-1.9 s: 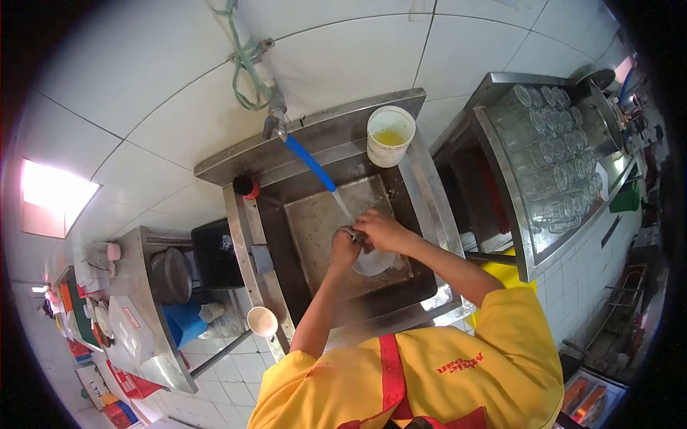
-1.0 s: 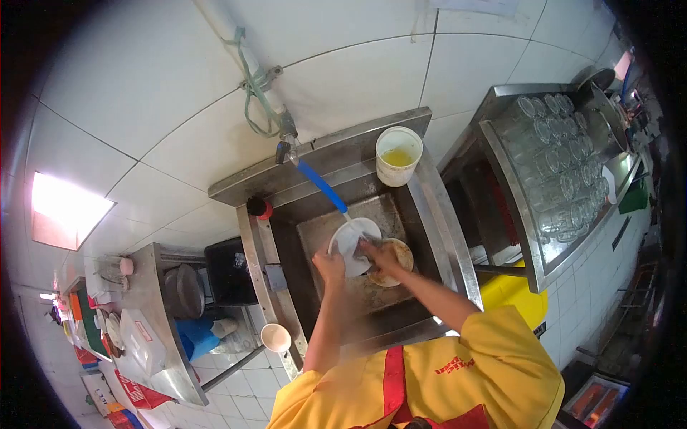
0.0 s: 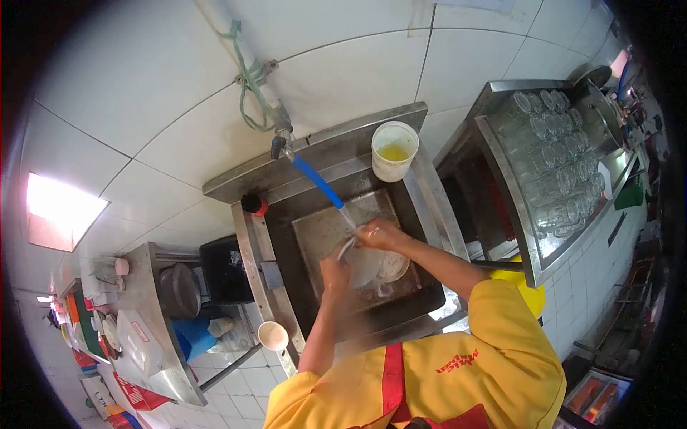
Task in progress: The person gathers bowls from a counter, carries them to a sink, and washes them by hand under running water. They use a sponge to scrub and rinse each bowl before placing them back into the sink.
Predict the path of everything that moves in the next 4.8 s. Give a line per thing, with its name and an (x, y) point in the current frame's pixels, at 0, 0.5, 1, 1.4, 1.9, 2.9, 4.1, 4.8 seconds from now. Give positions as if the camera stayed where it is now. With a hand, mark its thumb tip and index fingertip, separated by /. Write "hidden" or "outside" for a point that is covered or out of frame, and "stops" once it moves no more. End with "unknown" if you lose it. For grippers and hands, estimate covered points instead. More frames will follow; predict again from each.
white bowl: (361, 262) (351, 247) (352, 237) (347, 235) (373, 257) (354, 235) (360, 256) (349, 259)
dark scouring sponge: (364, 236) (372, 248) (362, 254) (358, 251) (368, 235) (369, 271) hidden hidden
left hand: (346, 249)/(347, 236) (333, 241)/(332, 234) (333, 241)/(331, 236) (327, 241)/(324, 238) (357, 246)/(354, 236) (333, 237)/(330, 235) (353, 257)/(358, 252) (347, 254)/(342, 244)
right hand: (355, 238)/(363, 236) (365, 243)/(375, 238) (360, 242)/(361, 252) (355, 237)/(356, 240) (365, 235)/(367, 223) (370, 252)/(377, 263) (393, 235)/(369, 243) (372, 242)/(351, 247)

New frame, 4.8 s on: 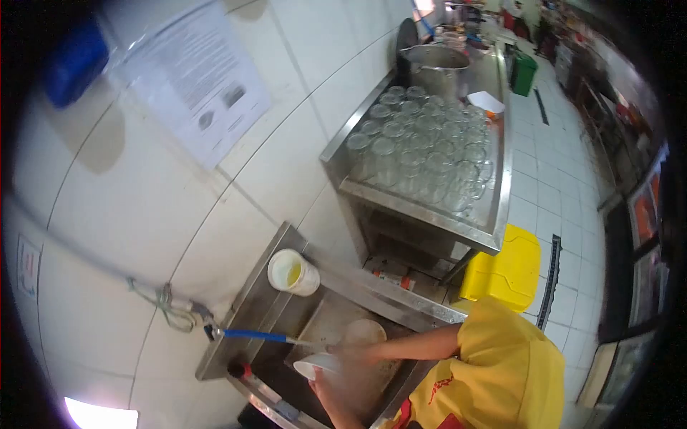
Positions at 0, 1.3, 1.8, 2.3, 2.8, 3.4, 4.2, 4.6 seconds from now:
white bowl: (319, 368) (349, 386) stops
white bowl: (364, 338) (358, 342) (367, 338) (362, 338) (358, 343) (354, 344) (337, 350) (323, 354)
dark scouring sponge: hidden (370, 337) (380, 334) (361, 328) (355, 343) (358, 337) (348, 345) (320, 339)
left hand: (318, 364)/(314, 358) (341, 369)/(334, 370) (347, 350)/(341, 345) (338, 339)/(337, 336) (323, 349)/(331, 346) (331, 358)/(329, 350) (315, 362)/(306, 347) (304, 364)/(298, 351)
right hand: (324, 346)/(315, 359) (359, 329)/(362, 332) (376, 326)/(380, 321) (355, 334)/(359, 324) (370, 350)/(365, 345) (353, 332)/(357, 332) (338, 344)/(344, 335) (319, 348)/(326, 340)

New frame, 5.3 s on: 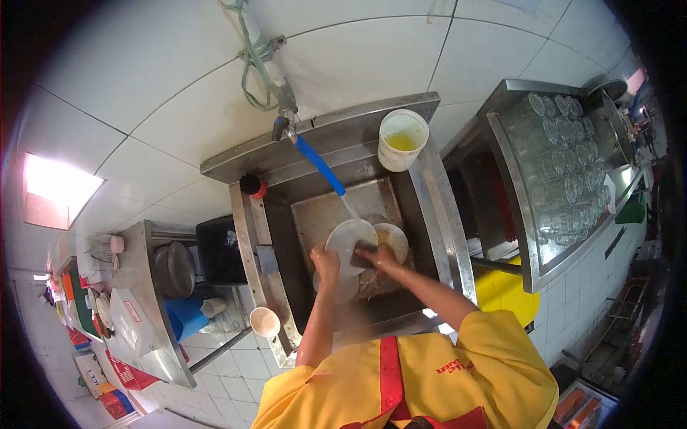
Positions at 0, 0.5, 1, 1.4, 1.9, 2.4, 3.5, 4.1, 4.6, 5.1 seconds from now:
white bowl: (351, 247) (349, 246) (351, 228) (363, 240) (361, 240) (354, 251) (357, 240) (357, 249) (356, 229) (357, 231)
dark scouring sponge: (363, 254) (362, 253) (357, 245) (363, 237) (369, 227) (370, 241) (366, 238) (375, 245) (363, 249) (360, 250)
left hand: (330, 250)/(331, 231) (328, 249)/(328, 227) (330, 229)/(327, 214) (356, 225)/(358, 214) (341, 230)/(339, 221) (341, 238)/(342, 227) (335, 236)/(333, 224) (341, 231)/(341, 221) (334, 227)/(332, 218) (337, 227)/(333, 220)
right hand: (361, 245)/(368, 251) (358, 245)/(365, 243) (360, 230)/(359, 228) (364, 225)/(371, 213) (367, 224)/(383, 227) (365, 240)/(377, 230) (360, 233)/(367, 229) (370, 245)/(376, 235) (356, 243)/(367, 241) (361, 239)/(357, 246)

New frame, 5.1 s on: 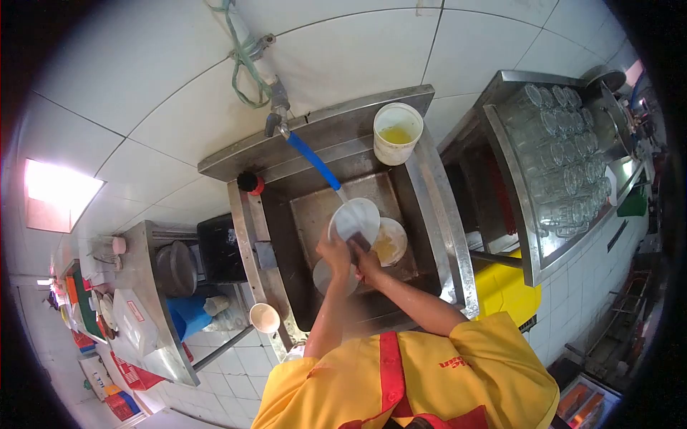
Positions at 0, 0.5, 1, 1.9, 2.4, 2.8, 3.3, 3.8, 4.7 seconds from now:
white bowl: (354, 225) (359, 249) (356, 237) (354, 246) (363, 221) (360, 225) (354, 242) (373, 256) (365, 256)
dark scouring sponge: (359, 245) (372, 231) (373, 235) (375, 250) (369, 234) (374, 217) (405, 235) (360, 234) (364, 231)
left hand: (333, 222)/(329, 215) (348, 235)/(348, 229) (338, 222)/(337, 214) (336, 236)/(335, 230) (344, 219)/(340, 210) (340, 223)/(338, 214) (334, 239)/(333, 231) (355, 243)/(357, 235) (345, 243)/(344, 238)
right hand: (358, 234)/(355, 241) (369, 235)/(377, 228) (367, 234)/(376, 222) (370, 245)/(376, 235) (365, 230)/(363, 239) (367, 217)/(376, 224) (399, 230)/(398, 223) (368, 227)/(362, 216) (365, 227)/(370, 224)

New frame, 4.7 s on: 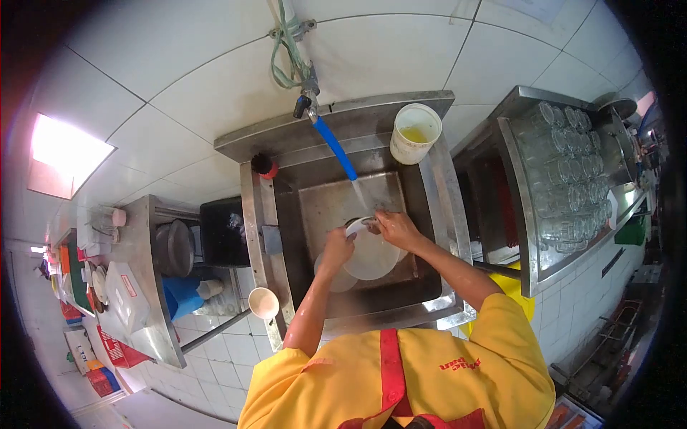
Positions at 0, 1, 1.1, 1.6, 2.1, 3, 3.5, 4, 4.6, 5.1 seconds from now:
white bowl: (371, 250) (375, 252) (365, 244) (363, 212) (365, 213) (343, 217) (364, 219) (359, 231) (342, 224) (346, 227)
dark scouring sponge: (374, 225) (370, 226) (384, 224) (371, 221) (378, 208) (380, 247) (376, 213) (386, 222) (376, 222) (376, 220)
left hand: (353, 235)/(352, 230) (361, 232)/(363, 229) (351, 228)/(353, 226) (343, 207)/(343, 198) (344, 210)/(341, 203) (334, 218)/(338, 215) (372, 228)/(382, 223) (352, 232)/(348, 231) (334, 228)/(329, 225) (338, 231)/(332, 226)
right hand: (375, 221)/(380, 218) (377, 216)/(375, 213) (384, 219)/(383, 216) (363, 217)/(365, 224) (375, 203)/(378, 202) (376, 241)/(385, 246) (377, 227)/(384, 206) (384, 217)/(390, 217) (376, 219)/(380, 217) (372, 220)/(378, 219)

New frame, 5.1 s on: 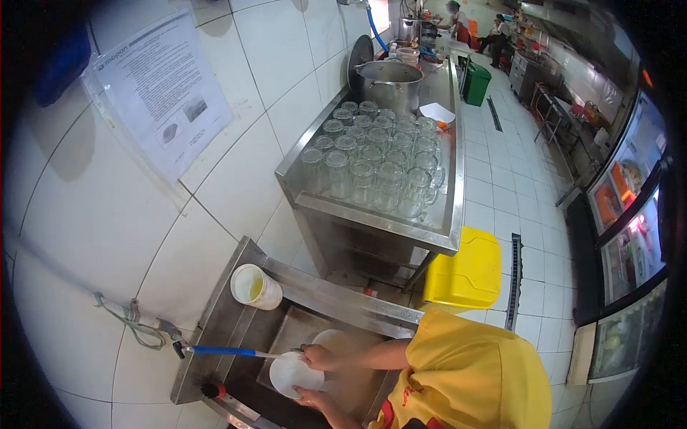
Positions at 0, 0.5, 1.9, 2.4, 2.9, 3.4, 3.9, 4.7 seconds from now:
dark scouring sponge: (305, 353) (307, 354) (303, 355) (302, 352) (301, 348) (296, 352) (303, 362) (295, 365)
left hand: (293, 383)/(290, 383) (295, 382)/(295, 384) (296, 383)/(300, 388) (305, 382)/(306, 379) (300, 375)/(298, 373) stops
right hand: (302, 356)/(306, 350) (303, 358)/(304, 351) (301, 357)/(304, 350) (306, 355)/(309, 349) (296, 352)/(303, 348) (289, 352)/(296, 347) (288, 345)/(294, 354) (286, 358)/(288, 365)

